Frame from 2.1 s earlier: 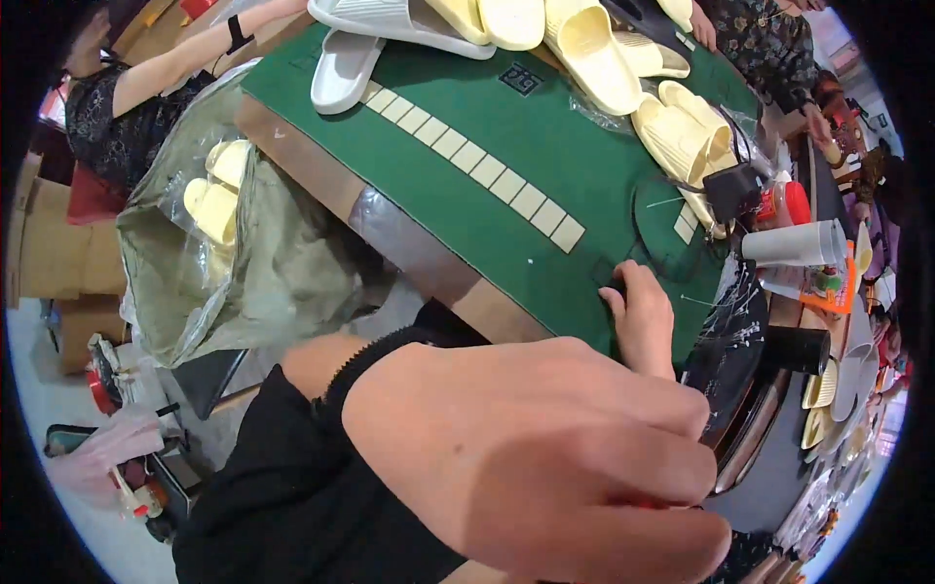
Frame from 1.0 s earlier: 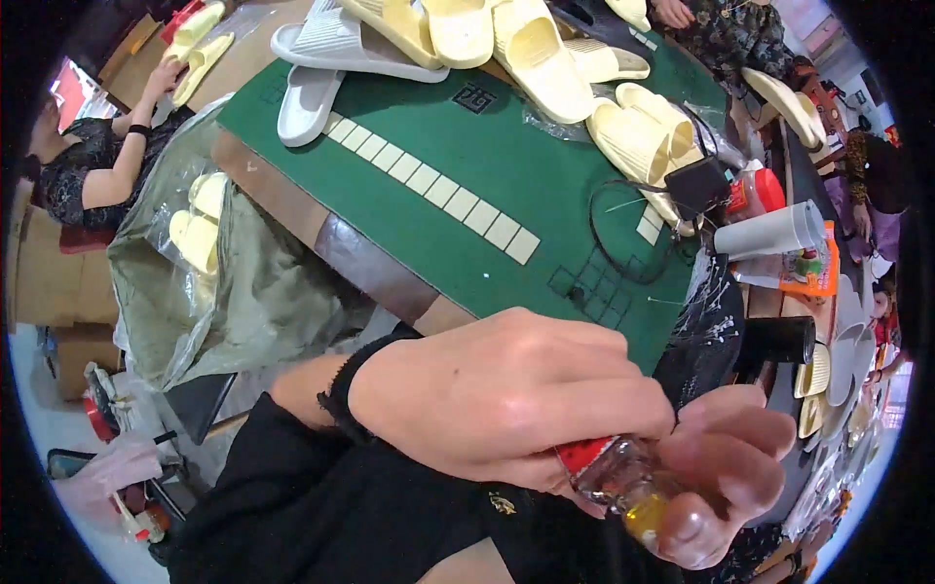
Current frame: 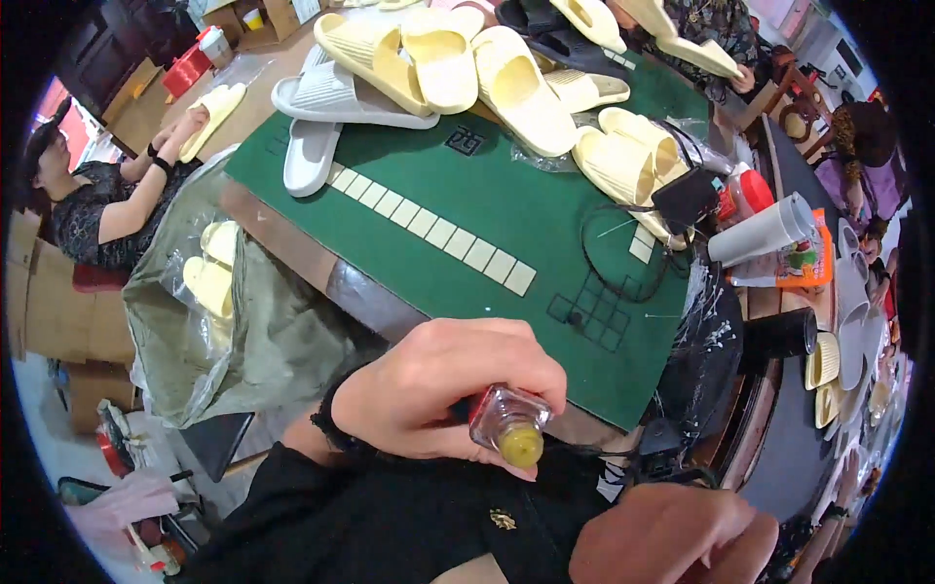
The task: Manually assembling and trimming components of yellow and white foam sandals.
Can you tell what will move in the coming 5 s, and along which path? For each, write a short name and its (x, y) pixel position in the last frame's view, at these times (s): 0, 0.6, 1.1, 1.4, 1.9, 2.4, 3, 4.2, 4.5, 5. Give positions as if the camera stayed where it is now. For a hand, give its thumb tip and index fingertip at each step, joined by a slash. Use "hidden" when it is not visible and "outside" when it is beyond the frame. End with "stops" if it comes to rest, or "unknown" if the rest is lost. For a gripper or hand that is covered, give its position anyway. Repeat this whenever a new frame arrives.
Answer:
small glass bottle with red label: (510, 423) (531, 423) (543, 394) (533, 395) (532, 396) (516, 332) (509, 243) (543, 336) (535, 339) (549, 329)
small black bottle cap: (577, 318) (577, 318) (577, 318) (577, 318) (577, 318) (577, 318) hidden hidden hidden (557, 329)
left hand: (524, 482)/(551, 409) (545, 485)/(572, 408) (557, 458)/(579, 390) (552, 456)/(569, 392) (552, 461)/(569, 391) (540, 396)/(541, 342) (526, 275)/(520, 254) (553, 368)/(556, 336) (543, 369)/(550, 335) (554, 354)/(557, 312)

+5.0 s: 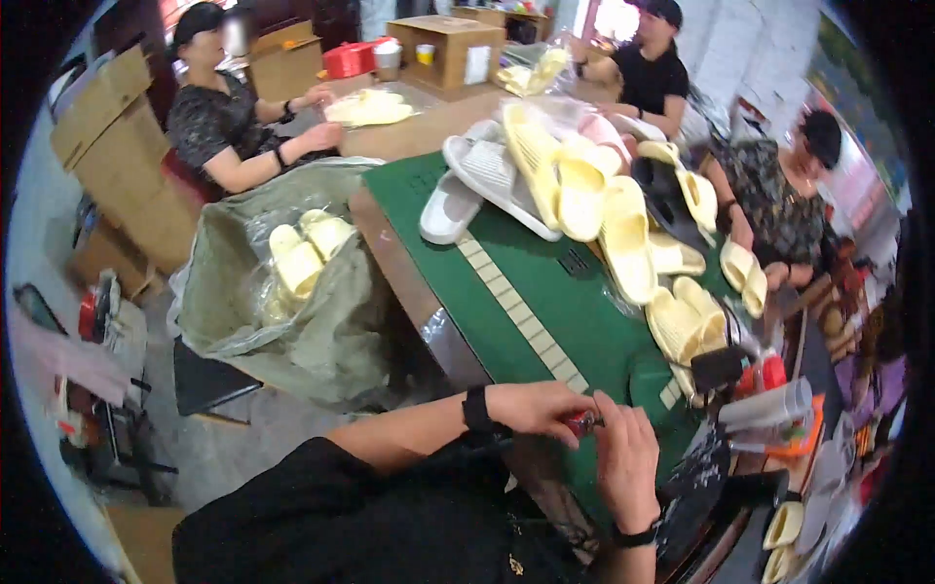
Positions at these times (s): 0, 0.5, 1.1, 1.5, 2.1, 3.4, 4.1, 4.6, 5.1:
small glass bottle with red label: (583, 423) (581, 420) (566, 398) (550, 376) (402, 175) (423, 163) hidden hidden hidden
small black bottle cap: (596, 420) (587, 421) (573, 398) (552, 368) (398, 160) (423, 148) hidden hidden hidden
left hand: (577, 445)/(588, 415) (577, 448)/(589, 422) (558, 411)/(573, 390) (550, 389)/(557, 366) (418, 180)/(403, 178) (435, 177)/(410, 156) (364, 238)/(386, 227) unknown
right hand: (594, 431)/(598, 398) (592, 426)/(594, 394) (575, 388)/(582, 367) (560, 357)/(565, 336) (639, 367)/(662, 332) (621, 394)/(641, 357) outside unknown

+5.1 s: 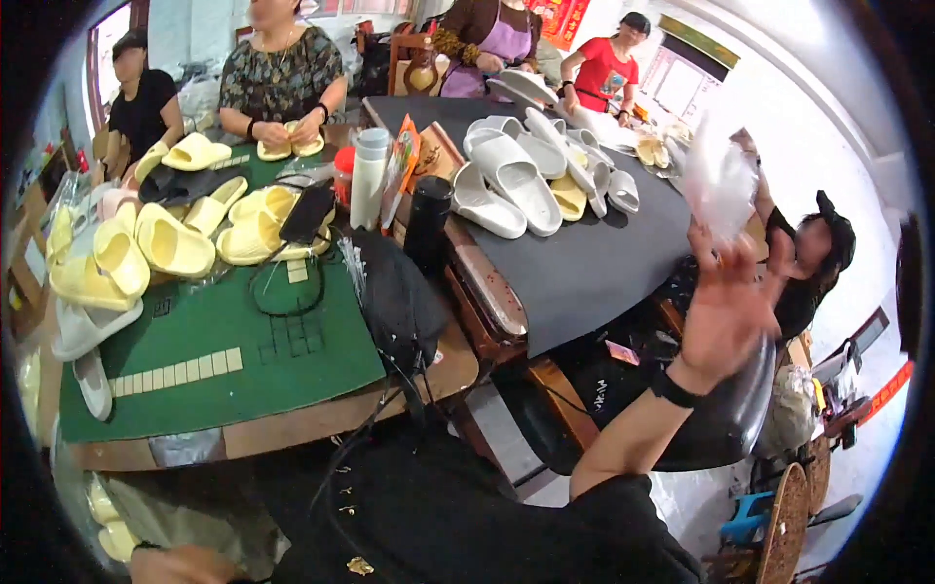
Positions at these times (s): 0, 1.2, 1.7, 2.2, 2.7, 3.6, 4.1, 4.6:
stack of clear plastic bags: (720, 182) (720, 206) (653, 180) (522, 283) (519, 300) (497, 188) (92, 195) (62, 383)
right hand: (770, 333)/(775, 255) (763, 254)/(775, 249) (691, 253)/(698, 240) (516, 384)/(523, 386) (523, 430)/(531, 369) unknown

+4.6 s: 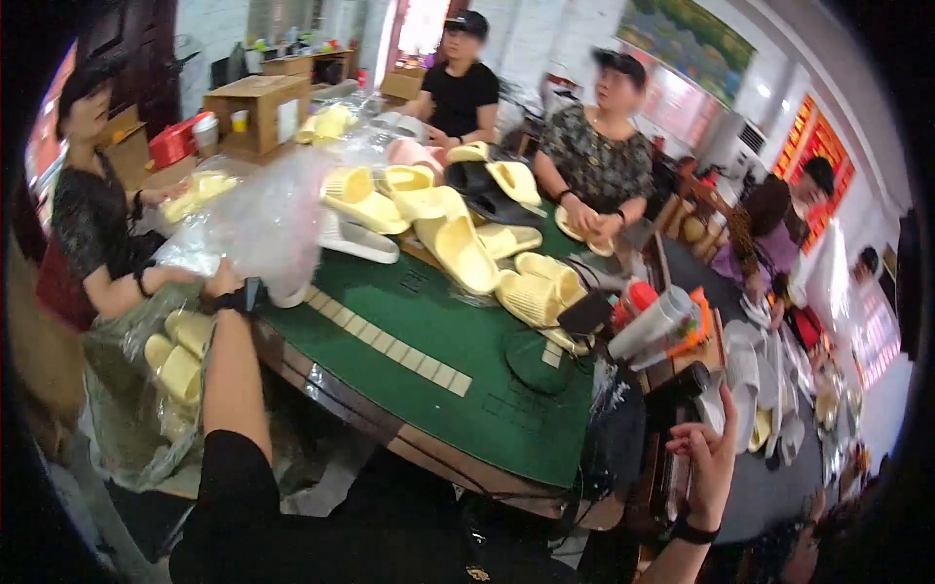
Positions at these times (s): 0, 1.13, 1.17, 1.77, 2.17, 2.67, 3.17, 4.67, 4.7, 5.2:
stack of clear plastic bags: (256, 226) (215, 181) stops
light grey foam sandal: (716, 412) (716, 412) (716, 412) (748, 378) (796, 350) (488, 330) (447, 350) (440, 356) stops
light grey foam sandal: hidden (744, 376) (744, 373) (793, 383) (855, 321) (531, 300) (517, 328) (493, 340) stops
left hand: (233, 251)/(227, 254) (212, 275)/(216, 284) (217, 276)/(221, 285) (258, 282)/(260, 298) (302, 279)/(306, 292) (361, 332)/(366, 341) (427, 340)/(425, 315) (453, 329)/(452, 295) (452, 327)/(452, 292) (468, 296)/(471, 271)
right hand: (696, 427)/(725, 390) (728, 389)/(743, 376) (727, 388)/(739, 378) (776, 386)/(787, 384) (832, 369)/(832, 358) (518, 326)/(532, 314) (529, 339)/(533, 330) (538, 360)/(545, 344) (543, 356)/(551, 340) (580, 316)/(584, 306)

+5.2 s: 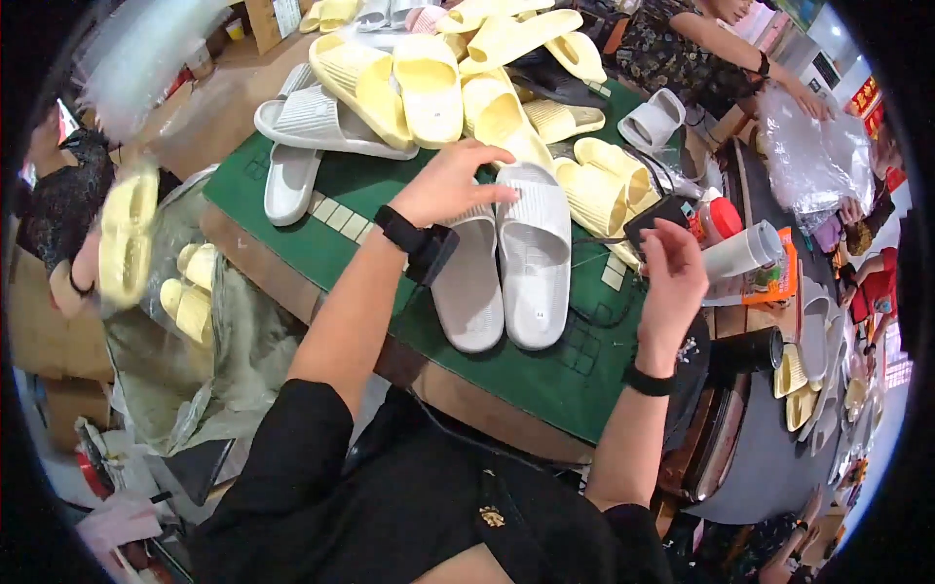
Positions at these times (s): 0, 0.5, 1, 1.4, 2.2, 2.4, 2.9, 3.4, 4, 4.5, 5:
light grey foam sandal: (467, 274) (472, 275) (480, 277) (512, 309) (502, 295) stops
thin plastic tag fastener: (611, 241) (537, 239) (552, 221) (547, 211) stops
left hand: (506, 195)/(510, 162) (522, 194)/(523, 170) (486, 189)/(480, 182) (542, 224)/(531, 219) (534, 214)/(529, 211) (528, 199)/(523, 196) (308, 42)/(326, 29) (525, 112)/(527, 90) (525, 208)/(529, 205) stops
right hand: (652, 238)/(658, 224) (553, 258)/(556, 249) (572, 224)/(575, 212) (554, 216)/(564, 217) (550, 218)/(553, 208) (553, 213)/(555, 205) (548, 210)/(551, 209) (551, 212)/(554, 212) (552, 213)/(554, 212) (553, 217)/(557, 213) (550, 220)/(553, 215)

